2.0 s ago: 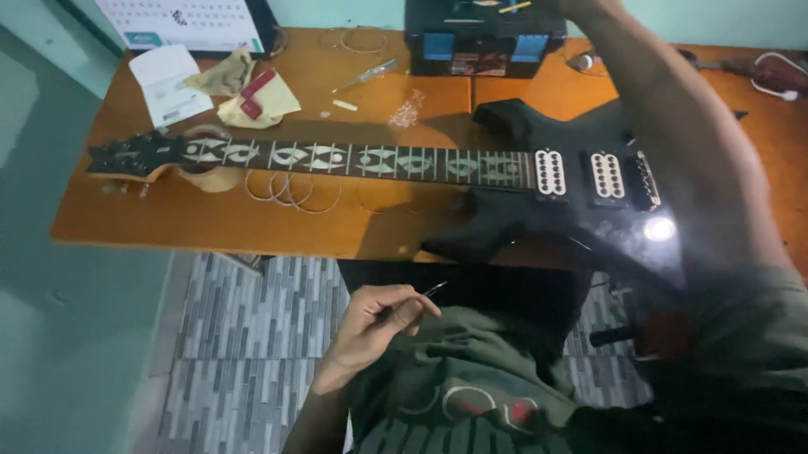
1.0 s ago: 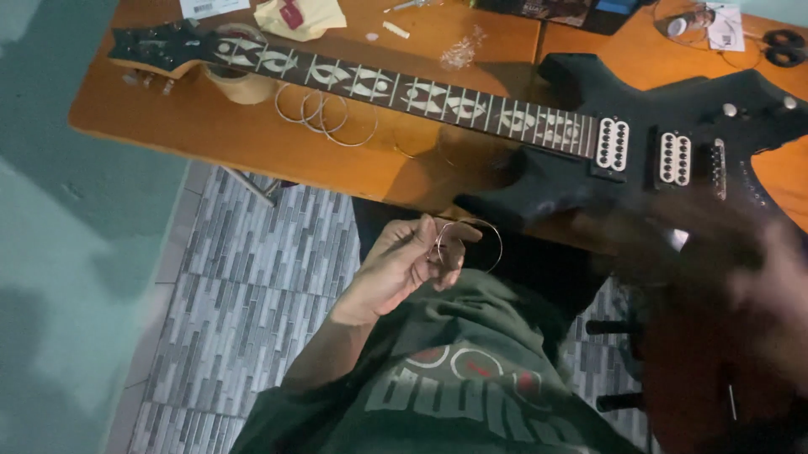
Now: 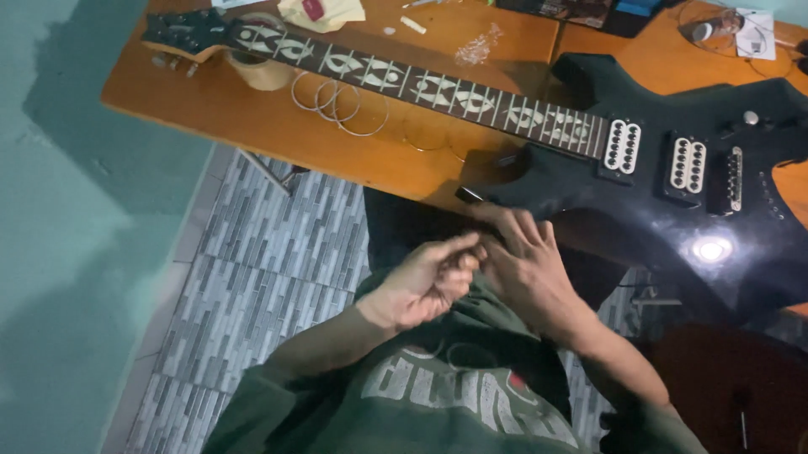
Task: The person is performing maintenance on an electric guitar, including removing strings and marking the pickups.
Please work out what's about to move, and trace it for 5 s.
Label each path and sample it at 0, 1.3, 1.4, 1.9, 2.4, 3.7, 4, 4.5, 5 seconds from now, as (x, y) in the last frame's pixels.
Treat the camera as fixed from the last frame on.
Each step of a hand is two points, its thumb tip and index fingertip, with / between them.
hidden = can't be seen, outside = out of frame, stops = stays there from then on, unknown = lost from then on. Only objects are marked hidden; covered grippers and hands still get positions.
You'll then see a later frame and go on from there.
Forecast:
coiled guitar string: (485, 250) (473, 259) (477, 266) (465, 274) (467, 250) (431, 257) (428, 246) (427, 251) (428, 261)
thin coiled guitar string: (429, 129) hidden hidden (401, 207) (394, 192) hidden hidden (423, 161) (423, 161)
left hand: (469, 240)/(470, 250) (464, 153)/(443, 139) (452, 175)/(462, 151) (391, 192)/(394, 193) (399, 171)/(408, 168) (412, 160)/(411, 130) (413, 166)/(423, 131) (335, 101)/(313, 87) (316, 99)/(305, 86)
right hand: (487, 244)/(479, 231) (499, 260)/(483, 265) (500, 270)/(485, 277) (494, 276)/(478, 283) (490, 264)/(473, 268) (451, 280)/(435, 280) (446, 263)/(437, 264) (450, 272)/(440, 272) (455, 279)/(443, 280)

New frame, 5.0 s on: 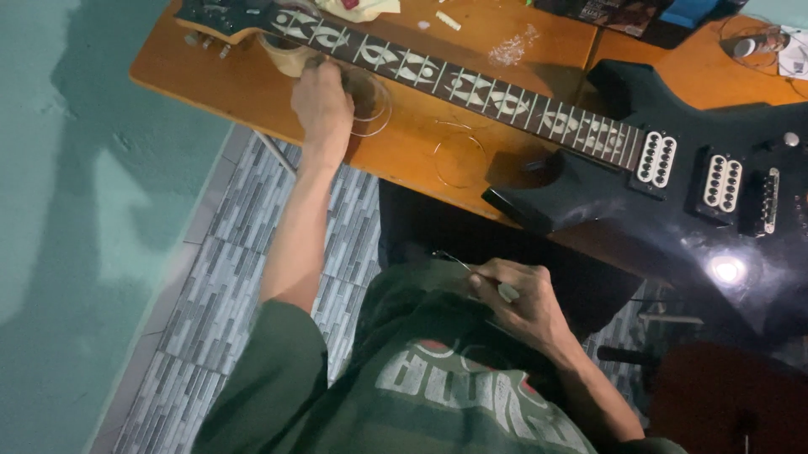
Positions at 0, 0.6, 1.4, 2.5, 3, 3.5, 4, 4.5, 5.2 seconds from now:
coiled guitar string: (454, 262) (450, 226) (443, 159) hidden hidden hidden hidden hidden hidden
bunch of coiled guitar strings: (360, 103) (356, 106) (349, 132) (399, 210) (393, 212) (380, 208) (372, 206) (369, 178) (432, 189)
left hand: (347, 90)/(337, 76) (331, 97)/(321, 70) (325, 116)/(336, 102) (368, 193)/(361, 160) (352, 173)/(374, 145) (345, 154)/(390, 143) (313, 153)/(373, 127) (313, 152)/(367, 116) (391, 168)/(417, 187)
right hand: (481, 282)/(468, 282) (459, 248)/(460, 241) (422, 187)/(428, 168) (387, 241)/(377, 238) (391, 257)/(378, 249) (386, 245)/(395, 225) (398, 162)/(432, 119) (413, 201)/(409, 195) (534, 258)/(532, 241)

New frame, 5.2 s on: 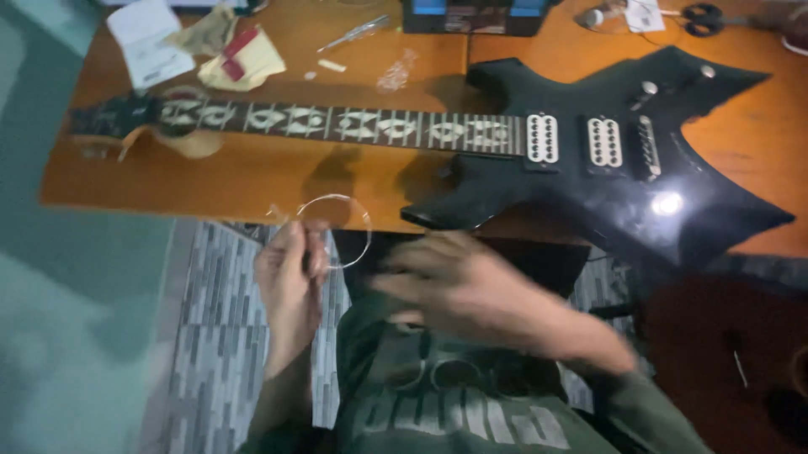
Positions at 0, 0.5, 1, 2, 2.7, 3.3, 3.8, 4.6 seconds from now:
bunch of coiled guitar strings: (331, 232) (345, 190) (345, 219) (368, 241) (382, 239) stops
small bottle with white cap: (598, 15) (598, 15) outside (419, 41) (424, 36) stops
white paper tag: (644, 14) (644, 14) (644, 14) (644, 14) (639, 7) (639, 7) (639, 7) outside
left hand: (296, 222)/(328, 231) (312, 185)/(337, 197) (308, 213)/(335, 239) (335, 238)/(361, 242) (350, 229)/(373, 239) (352, 226)/(374, 235) (353, 229)/(374, 237) (347, 228)/(370, 238)

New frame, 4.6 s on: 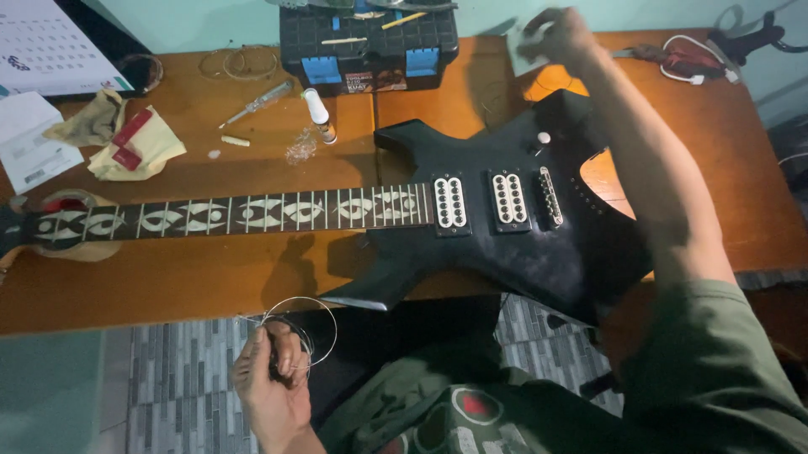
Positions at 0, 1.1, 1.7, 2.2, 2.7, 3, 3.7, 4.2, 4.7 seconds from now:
bunch of coiled guitar strings: (298, 333) (294, 337) (289, 337) (297, 335) (301, 337) (286, 338) (307, 332) (369, 345) (419, 372)
white paper tag: (528, 48) (677, 73) stops
dull wire coil: hidden (539, 73) (620, 85) (698, 97) stops
small thin wire coil: (502, 77) (502, 77) (502, 77) (502, 77) (502, 77) (530, 66) hidden hidden hidden
left hand: (261, 332)/(287, 339) (255, 336)/(284, 344) (253, 337)/(278, 341) (262, 333)/(288, 339) (267, 334)/(290, 339) (246, 340)/(272, 347) (264, 333)/(282, 345) (391, 383)/(403, 387) (387, 412)/(400, 419)
right hand: (529, 61)/(537, 41) (528, 88)/(557, 34) (627, 50)/(628, 49) (699, 53)/(710, 59) (583, 62)/(578, 53) (556, 60)/(556, 56) (642, 84)/(652, 71) (418, 355)/(374, 333) (434, 409)/(410, 403)

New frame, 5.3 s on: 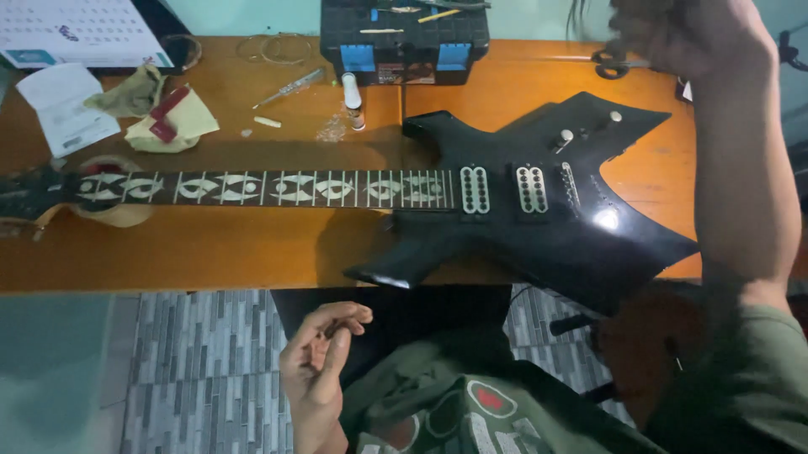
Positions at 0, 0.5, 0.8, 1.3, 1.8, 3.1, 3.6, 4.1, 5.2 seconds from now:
bunch of coiled guitar strings: (583, 18) (514, 60) (515, 62) (508, 71) (500, 80) stops
small bottle with white cap: (353, 102) (353, 102) (353, 102) (353, 102) (346, 81) (471, 338) (437, 340) (432, 352) (432, 371)
long thin metal file: hidden hidden hidden hidden hidden (366, 217) (185, 260) outside hidden
left hand: (342, 327)/(352, 307) (352, 324)/(372, 319) (356, 324)/(373, 317) (368, 321)/(384, 316) (352, 330)/(368, 322) (362, 230)/(361, 239) outside/(35, 297) outside (389, 42)/(391, 20)
right hand: (632, 0)/(660, 9) (515, 41)/(515, 48) (511, 41)/(508, 48) (459, 31)/outside (386, 65)/(330, 2) (465, 358)/(457, 359) (440, 345)/(433, 359) (431, 365)/(437, 366) (435, 384)/(429, 378)

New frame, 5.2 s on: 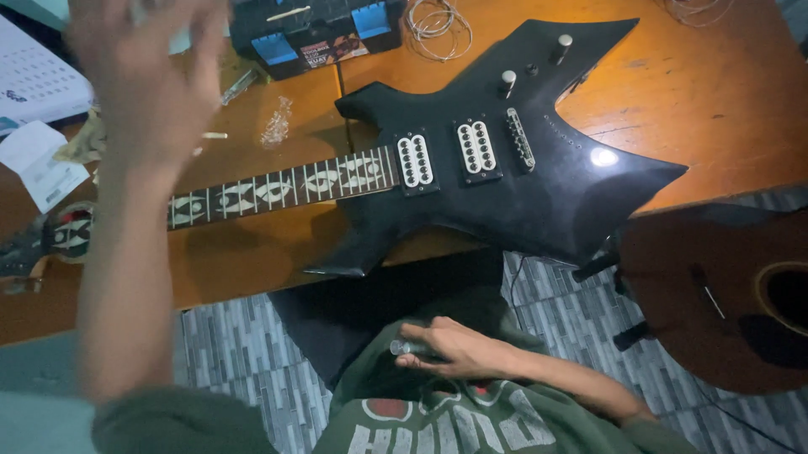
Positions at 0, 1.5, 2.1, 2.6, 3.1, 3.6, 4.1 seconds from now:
small bottle with white cap: (407, 348) (323, 318) (210, 249) (204, 245) (208, 243) (219, 235) (223, 237)
clear-handled screwdriver: (237, 87) (237, 87) (229, 100) (165, 85) (279, 34) (462, 54) (449, 78)
left hand: (227, 35)/(216, 12) (351, 320)/(333, 298) (216, 246)/(220, 241) (212, 243)/(216, 251) (218, 241)/(228, 242) (223, 233)/(226, 228) (232, 233)/(227, 225)
right hand: (401, 363)/(400, 357) (308, 352)/(300, 305) (243, 93)/(229, 94) (138, 77)/(114, 67) (275, 18)/(298, 39) (455, 55)/(447, 66) (440, 93)/(439, 75)

